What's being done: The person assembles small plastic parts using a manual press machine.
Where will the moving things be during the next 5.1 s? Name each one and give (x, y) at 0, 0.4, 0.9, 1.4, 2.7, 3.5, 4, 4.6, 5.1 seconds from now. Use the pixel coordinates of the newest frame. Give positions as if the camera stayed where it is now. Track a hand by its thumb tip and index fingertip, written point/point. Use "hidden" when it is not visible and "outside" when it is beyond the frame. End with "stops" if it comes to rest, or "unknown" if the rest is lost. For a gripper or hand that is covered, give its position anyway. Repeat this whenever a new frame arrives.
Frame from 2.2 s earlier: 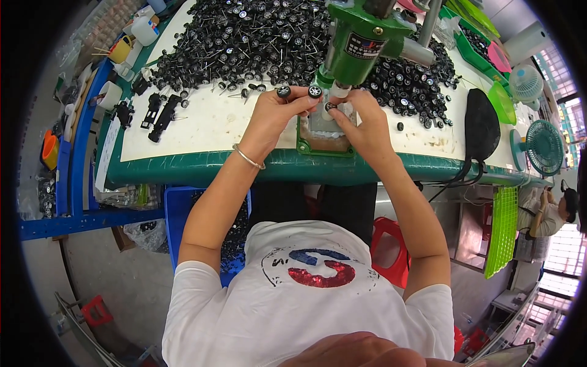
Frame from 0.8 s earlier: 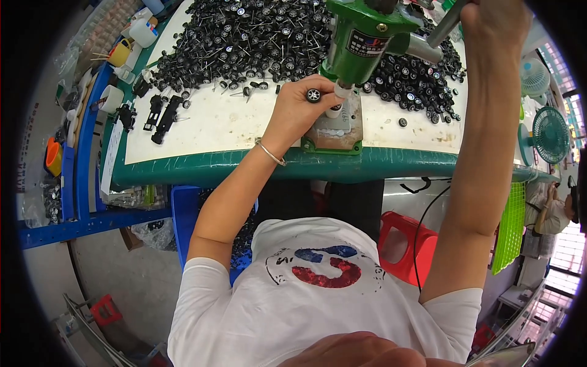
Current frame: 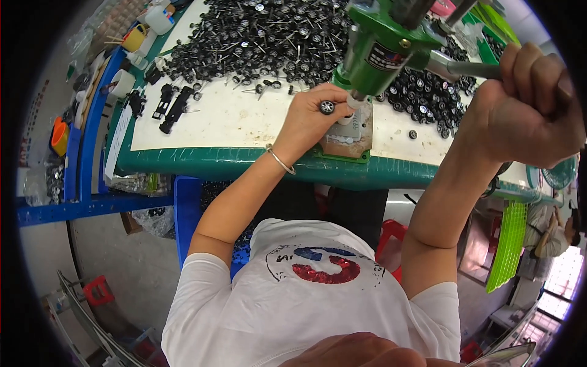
metal press lever: (479, 70) (461, 36) (455, 30) (455, 30) (455, 30) (459, 42) (472, 64) (460, 41) (457, 30)
bunch of black wheel axles: (327, 107) (325, 99) (288, 89) (277, 97) (324, 96) (327, 97) (325, 100) (334, 100) (290, 83)
small black wheel: (413, 134) (413, 134) (413, 134) (420, 137) (346, 113) (346, 113) (346, 113) hidden hidden
left hand: (350, 110)/(352, 100) (349, 99)/(352, 85) (301, 91)/(294, 88) (292, 108)/(279, 102) (348, 106)/(346, 98) (350, 106)/(347, 100) (348, 106)/(346, 101) (355, 107)/(356, 92) (304, 88)/(297, 86)

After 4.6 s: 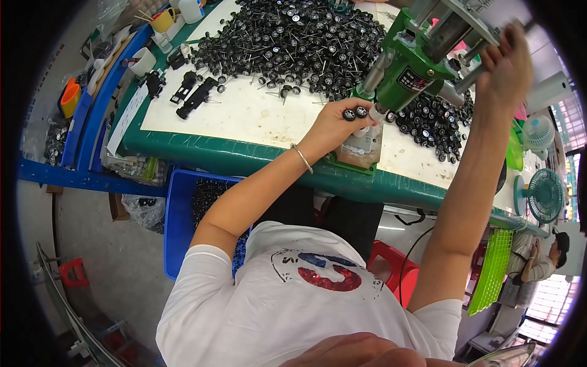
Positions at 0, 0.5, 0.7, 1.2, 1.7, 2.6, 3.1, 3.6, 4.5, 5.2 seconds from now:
metal press lever: (471, 78) (469, 69) (469, 69) (469, 69) (469, 69) (469, 69) (465, 72) (478, 88) (466, 66) (467, 66)
bunch of black wheel axles: (354, 114) (312, 93) (315, 92) (289, 90) (306, 104) (346, 117) (350, 114) (349, 116) (308, 96) (307, 112)
small black wheel: hidden hidden hidden (407, 132) (388, 115) (364, 128) (364, 128) (364, 128) hidden hidden
left hand: (373, 123)/(374, 110) (324, 100)/(318, 97) (323, 98)/(311, 94) (308, 91)/(305, 88) (329, 107)/(327, 104) (368, 124)/(366, 119) (371, 123)/(369, 117) (369, 125)/(366, 118) (324, 100)/(319, 89) (317, 113)/(315, 103)
right hand: (513, 24)/(507, 30) (463, 88)/(457, 85) (417, 121)/(420, 115) (403, 134)/(406, 127) (385, 122)/(389, 112) (425, 103)/(422, 90) outside/(485, 8) unknown

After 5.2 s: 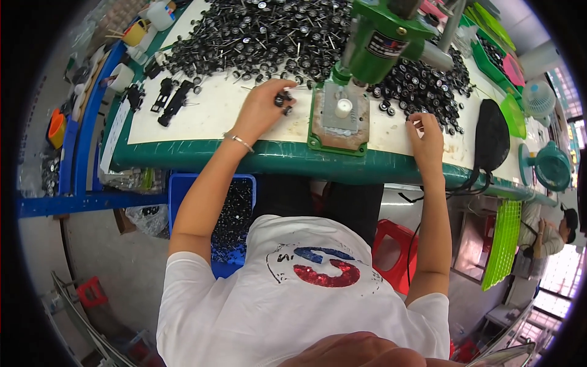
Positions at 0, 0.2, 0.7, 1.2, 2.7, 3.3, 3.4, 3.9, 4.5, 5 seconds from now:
metal press lever: (450, 28) (450, 28) (450, 28) (450, 28) (460, 36) (464, 51) (460, 45) (452, 28) (447, 25) (447, 25)
bunch of black wheel axles: (283, 99) (291, 92) (289, 95) (297, 99) (327, 96) (327, 98) (328, 97) (218, 157) hidden hidden
small black wheel: (415, 123) (377, 101) (343, 103) (344, 104) (344, 107) (344, 107) (344, 107) hidden hidden hidden
small black wheel: hidden hidden hidden hidden hidden hidden hidden hidden (387, 110) (357, 101)
left hand: (295, 99)/(291, 88) (297, 94)/(295, 84) (311, 91)/(310, 87) (323, 97)/(321, 92) (351, 101)/(347, 92) (351, 101)/(349, 87) (351, 100)/(348, 87) (230, 176)/(237, 154) (247, 103)/(253, 89) (248, 101)/(250, 90)
right hand: (408, 124)/(410, 118) (378, 111)/(378, 97) (344, 112)/(341, 100) (346, 99)/(342, 97) unknown

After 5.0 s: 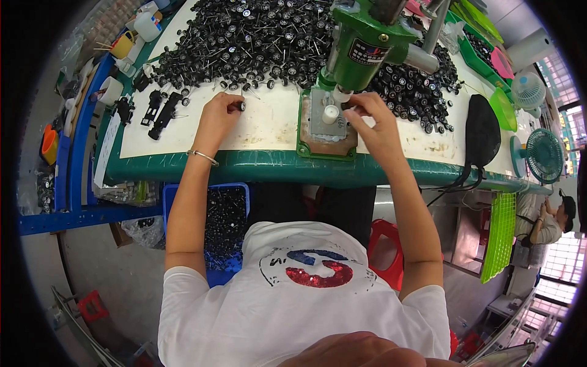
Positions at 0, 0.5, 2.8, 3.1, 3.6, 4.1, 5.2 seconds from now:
black wheel with metal axle: (241, 106) (281, 98) (295, 85) hidden hidden hidden hidden
black wheel with metal axle: hidden hidden hidden hidden (262, 102) (284, 99) (332, 102)
small black wheel: (346, 106) (332, 110) hidden hidden hidden hidden hidden
small black wheel: hidden hidden hidden (372, 109) (374, 111) (329, 110) (333, 114)
left hand: (238, 110)/(240, 99) (281, 107)/(279, 102) (307, 92)/(305, 82) (253, 84)/(248, 81) (264, 108)/(265, 98) (283, 107)/(284, 101) (337, 107)/(340, 100)
right hand: (350, 114)/(350, 100) (337, 120)/(335, 100) outside (422, 40)/(418, 35) (380, 112)/(378, 106) (340, 118)/(336, 111) unknown

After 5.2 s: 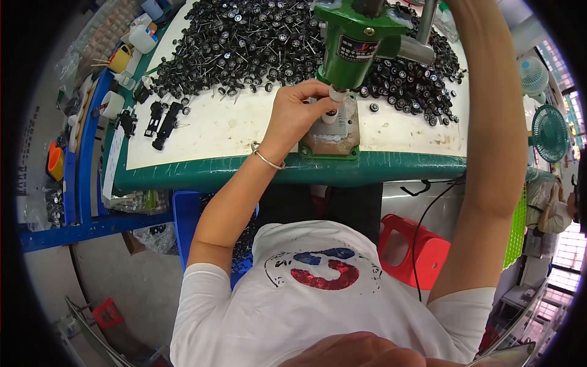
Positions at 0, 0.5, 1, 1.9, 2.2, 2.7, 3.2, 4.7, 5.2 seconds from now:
metal press lever: (427, 20) (434, 27) (453, 48) (435, 21) (424, 20) (424, 20) (424, 20) hidden hidden
black wheel with metal axle: (330, 101) (332, 104) (329, 105) (261, 106) (254, 90) (246, 86) (277, 93) (312, 90) (310, 89)
black wheel with metal axle: hidden hidden hidden hidden (265, 88) (268, 79) (306, 95) (332, 103) (332, 104)
small black wheel: (373, 107) (373, 107) (373, 107) (373, 107) (373, 107) (365, 105) (328, 111) stops
left hand: (335, 105)/(338, 99) (335, 107)/(337, 101) (333, 109)/(334, 104) (265, 87)/(264, 80) (264, 91)/(261, 83) (270, 87)/(266, 81) (304, 104)/(305, 97) (334, 106)/(333, 100) (332, 105)/(333, 99)

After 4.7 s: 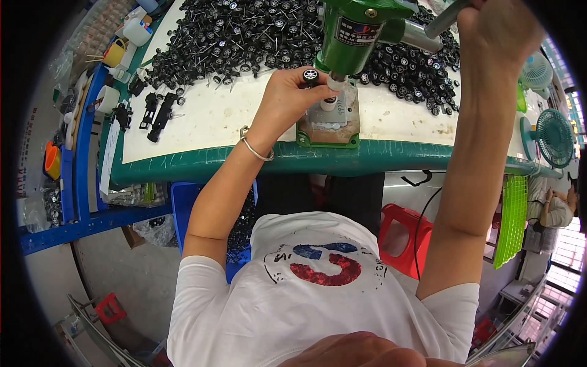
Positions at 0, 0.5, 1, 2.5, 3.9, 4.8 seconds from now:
metal press lever: hidden hidden (452, 37) (430, 12) (430, 12) (432, 3)
black wheel with metal axle: (310, 76) (308, 75) (309, 78) (244, 82) (260, 90) (308, 82)
black wheel with metal axle: hidden hidden hidden (268, 80) (298, 87) (333, 87)
small black wheel: hidden hidden hidden (401, 102) (328, 98) (332, 99)
left hand: (334, 92)/(333, 86) (332, 92)/(333, 85) (335, 96)/(333, 83) (264, 81)/(262, 79) (302, 93)/(301, 91) (335, 90)/(334, 85)

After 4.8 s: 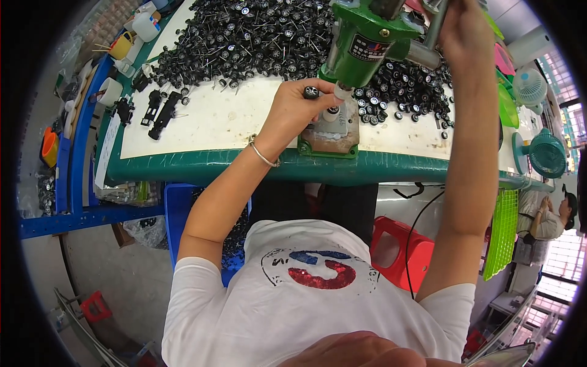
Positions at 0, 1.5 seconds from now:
black wheel with metal axle: (311, 93) (266, 97)
black wheel with metal axle: (335, 99) (291, 89)
small black wheel: (333, 110) (290, 116)
left hand: (337, 102)/(335, 97) (302, 101)/(303, 94)

